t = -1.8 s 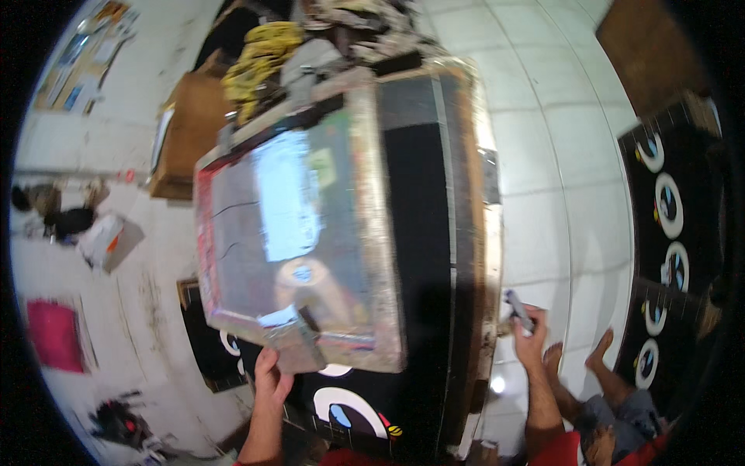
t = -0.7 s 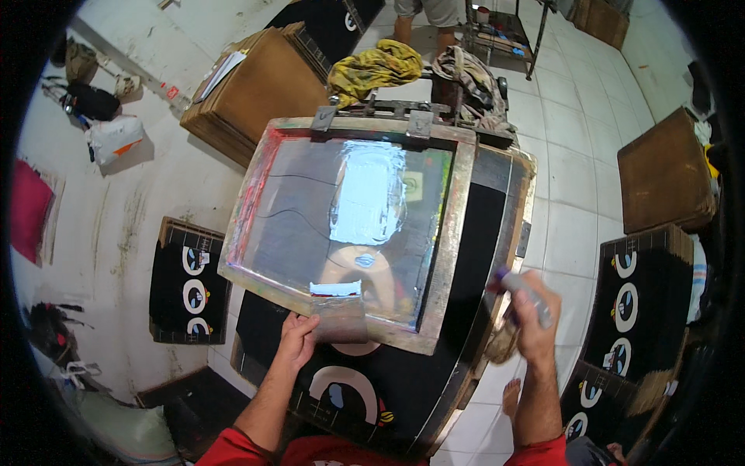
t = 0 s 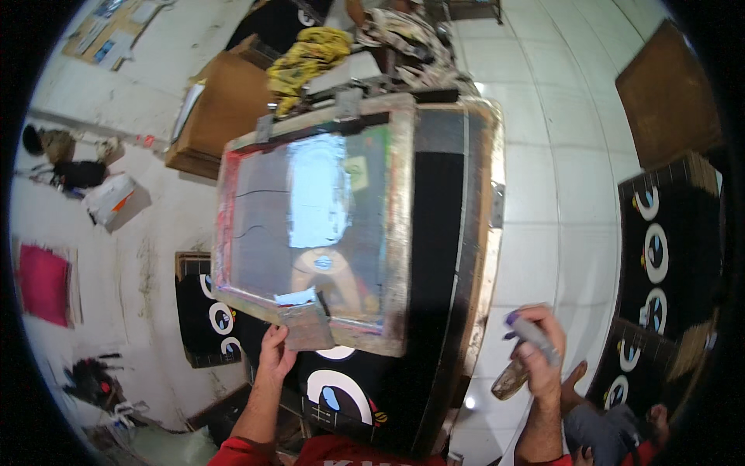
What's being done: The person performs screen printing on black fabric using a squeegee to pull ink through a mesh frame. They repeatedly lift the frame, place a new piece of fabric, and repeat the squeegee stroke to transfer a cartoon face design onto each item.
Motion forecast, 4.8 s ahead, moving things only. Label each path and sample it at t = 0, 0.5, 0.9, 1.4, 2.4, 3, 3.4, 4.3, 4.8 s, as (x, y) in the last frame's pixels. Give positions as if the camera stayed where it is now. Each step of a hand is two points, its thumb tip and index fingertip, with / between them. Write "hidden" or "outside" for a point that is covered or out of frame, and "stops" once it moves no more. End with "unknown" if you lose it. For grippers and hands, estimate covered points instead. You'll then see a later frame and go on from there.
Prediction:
wooden screen printing frame: (312, 221) (294, 215) (312, 214) (318, 224) stops
small squeegee: (305, 322) (305, 322) (305, 322) (303, 318) (324, 132) (322, 141) (319, 193) (311, 217) (314, 217)
left hand: (281, 328)/(289, 315) (250, 320)/(265, 308) (261, 328)/(271, 312) (303, 323)/(300, 301) (303, 326)/(274, 296) stops
right hand: (514, 342)/(513, 329) (444, 325)/(446, 314) (447, 325)/(453, 312) (328, 347)/(303, 328) (326, 140)/(322, 119) (323, 157)/(321, 140) (331, 195)/(321, 185) (324, 222)/(316, 210) (325, 219)/(320, 208)

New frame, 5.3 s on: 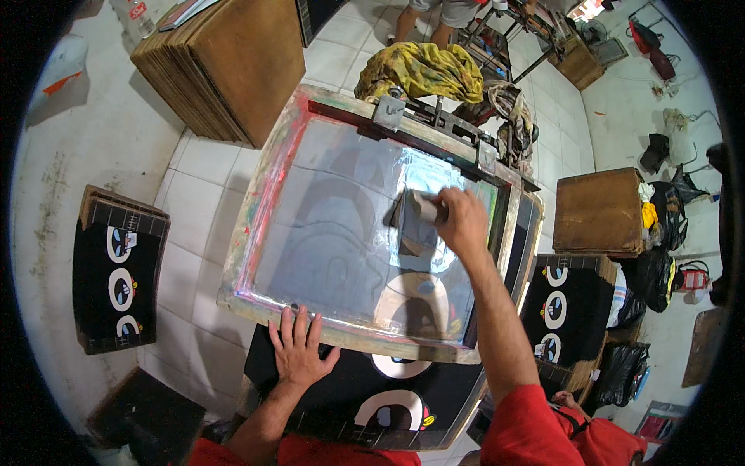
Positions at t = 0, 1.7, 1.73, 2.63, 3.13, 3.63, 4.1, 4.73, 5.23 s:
wooden screen printing frame: (372, 227) (379, 231) (380, 231) (434, 72) (536, 52) (538, 38) (510, 25) (457, 32) (463, 43)
small squeegee: (428, 210) (440, 311) (440, 312) (716, 177) hidden hidden hidden (638, 34) (670, 69)
board with black cartoon-printed fabric: hidden hidden hidden hidden hidden (296, 332) (212, 344) (116, 376) (347, 320)
left hand: (334, 347)/(316, 314) (326, 337)/(317, 319) (326, 338)/(317, 320) (232, 346)/(113, 289) (279, 410)/(277, 405) (280, 412)/(272, 408) (183, 375)/(183, 383) unknown
right hand: (439, 210)/(439, 197) (441, 328)/(439, 306) (440, 330)/(439, 309) (702, 177)/(718, 155) unknown

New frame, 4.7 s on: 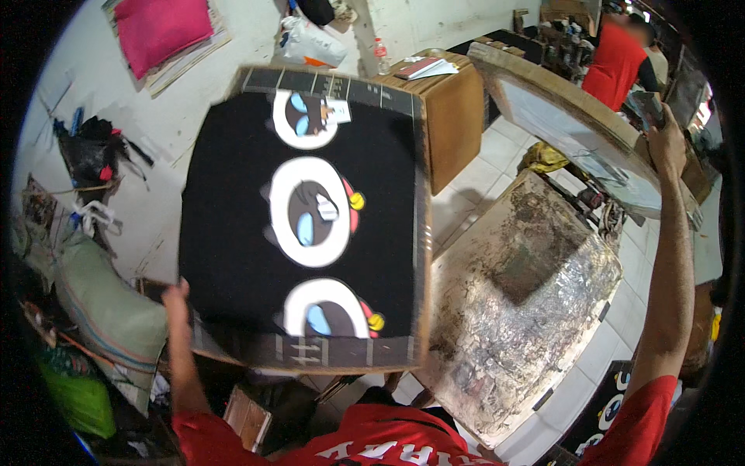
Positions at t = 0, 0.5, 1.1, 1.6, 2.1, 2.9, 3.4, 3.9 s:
wooden screen printing frame: (576, 134) (575, 139) (580, 131) (578, 134) (553, 182) (511, 243) stops
small squeegee: (646, 111) (652, 121) hidden hidden (618, 183) (542, 252) (543, 260) (541, 301)
board with black cartoon-printed fabric: (305, 219) (467, 298) (498, 306) stops
left hand: (181, 277)/(184, 286) (354, 300)/(350, 301) (390, 308)/(379, 292) (390, 305)/(374, 283) (417, 203)/(421, 194) (411, 243)/(390, 238) stops
right hand: (653, 121)/(661, 99) (650, 128)/(665, 119) (656, 113)/(663, 92) (655, 96)/(663, 87) (621, 212)/(627, 188) (546, 260)/(545, 249) (543, 276)/(548, 257) (532, 323)/(542, 295)

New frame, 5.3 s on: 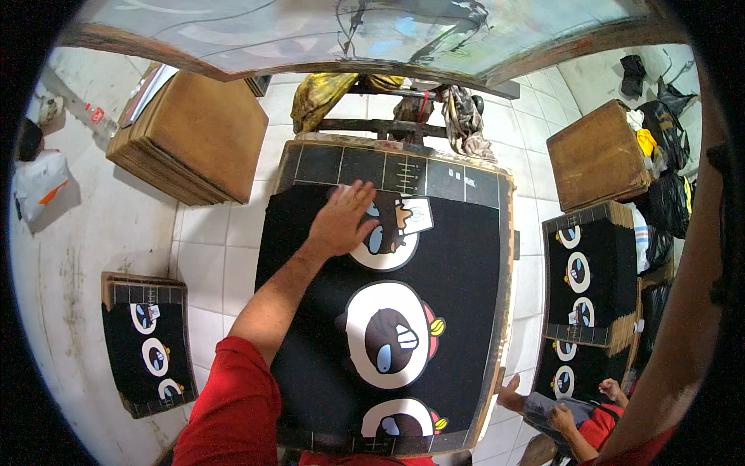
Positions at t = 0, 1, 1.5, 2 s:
wooden screen printing frame: hidden hidden (285, 171) (340, 257)
small squeegee: hidden hidden (564, 19) (399, 290)
left hand: (374, 222)/(372, 191) (362, 208)/(349, 170) (75, 308)/(87, 249) (219, 331)/(234, 327)

